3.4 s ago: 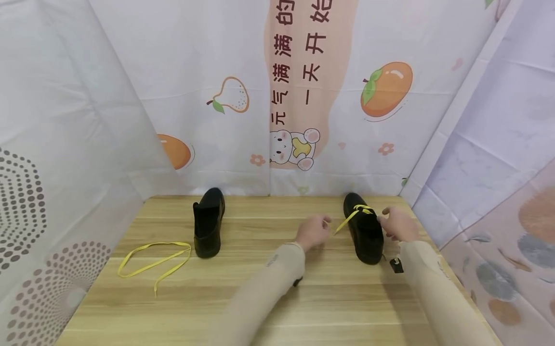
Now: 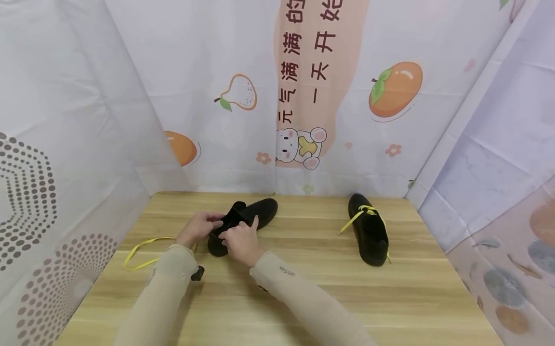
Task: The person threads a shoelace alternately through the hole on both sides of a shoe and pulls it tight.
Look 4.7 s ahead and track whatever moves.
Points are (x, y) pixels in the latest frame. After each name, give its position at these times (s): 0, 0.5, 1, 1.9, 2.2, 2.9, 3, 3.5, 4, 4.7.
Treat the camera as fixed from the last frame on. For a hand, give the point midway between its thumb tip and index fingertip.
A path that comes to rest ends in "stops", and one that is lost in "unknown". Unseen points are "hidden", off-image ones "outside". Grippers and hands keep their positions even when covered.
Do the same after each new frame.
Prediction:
black leather shoe: (242, 220) (252, 228) (261, 228) (278, 236) (279, 238) stops
yellow shoelace: (147, 247) (147, 247) (147, 247) (147, 247) (147, 247) (147, 247) (147, 247) (147, 247) (147, 247) (202, 266)
left hand: (219, 221) (232, 222) (234, 235) (254, 233) (255, 236) (246, 236) (237, 235) (179, 250) (175, 260) (177, 258)
right hand: (217, 243) (249, 222) (272, 229) (296, 250) stops

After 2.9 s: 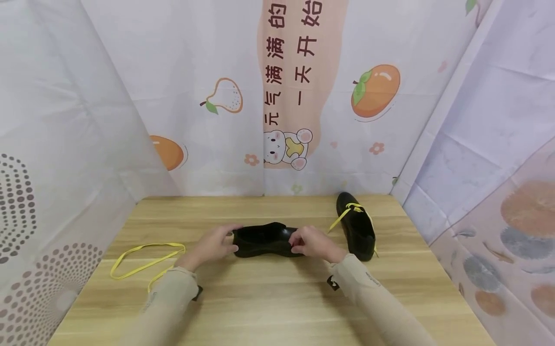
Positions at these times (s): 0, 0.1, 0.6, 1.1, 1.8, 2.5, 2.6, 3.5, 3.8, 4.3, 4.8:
yellow shoelace: (152, 261) (152, 261) (152, 261) (152, 261) (184, 261) (185, 258) (186, 257) (160, 255) (177, 253) (203, 266) (209, 268)
left hand: (236, 238) (227, 237) (168, 255) (164, 266) (166, 264) (166, 261) (168, 257) (202, 244) (226, 240) (260, 250) (277, 259)

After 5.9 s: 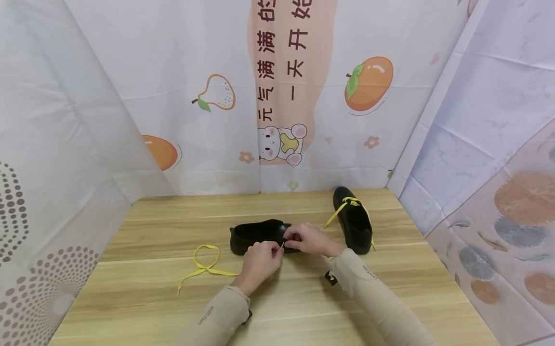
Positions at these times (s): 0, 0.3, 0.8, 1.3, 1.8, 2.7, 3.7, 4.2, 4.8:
yellow shoelace: (207, 268) (208, 269) (208, 269) (208, 269) (210, 269) (211, 269) (217, 266) (271, 255) (273, 255)
left hand: (279, 255) (280, 255) (281, 253) (283, 252) (284, 249) (274, 242) (273, 247) stops

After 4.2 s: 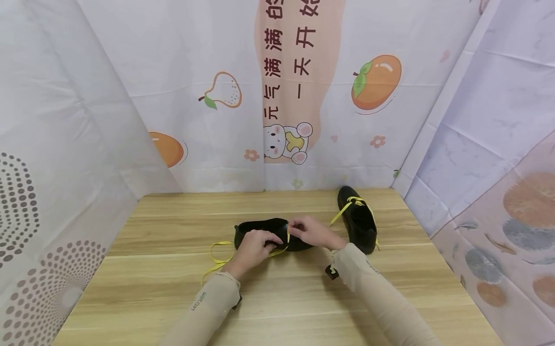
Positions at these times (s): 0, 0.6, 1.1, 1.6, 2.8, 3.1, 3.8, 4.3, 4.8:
yellow shoelace: (276, 253) (278, 253) (284, 250) (283, 253) (284, 249) stops
right hand: (287, 234) (286, 243) (292, 219) (287, 245) (286, 242) (287, 240) (286, 226) (288, 207) (292, 197)

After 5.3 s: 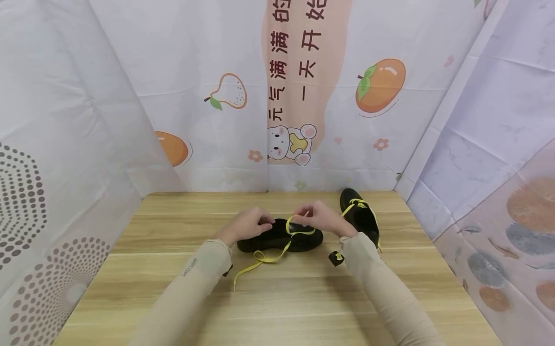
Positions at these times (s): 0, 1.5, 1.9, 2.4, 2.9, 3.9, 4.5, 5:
left hand: (271, 228) (283, 222) (282, 222) (281, 220) (281, 220) (275, 226) (275, 228) (276, 232)
right hand: (290, 222) (293, 238) (296, 236) (291, 229) (291, 228) (288, 230) (284, 224) (285, 225)

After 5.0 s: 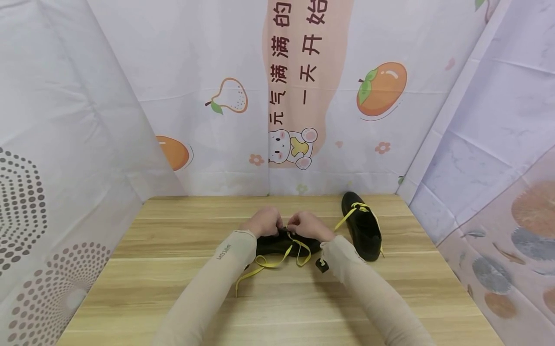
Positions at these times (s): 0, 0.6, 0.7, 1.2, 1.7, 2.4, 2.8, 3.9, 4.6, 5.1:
right hand: (286, 229) (284, 233) (284, 232) (288, 206) (286, 231) (288, 221) (286, 231) (286, 205) (289, 196) (291, 215)

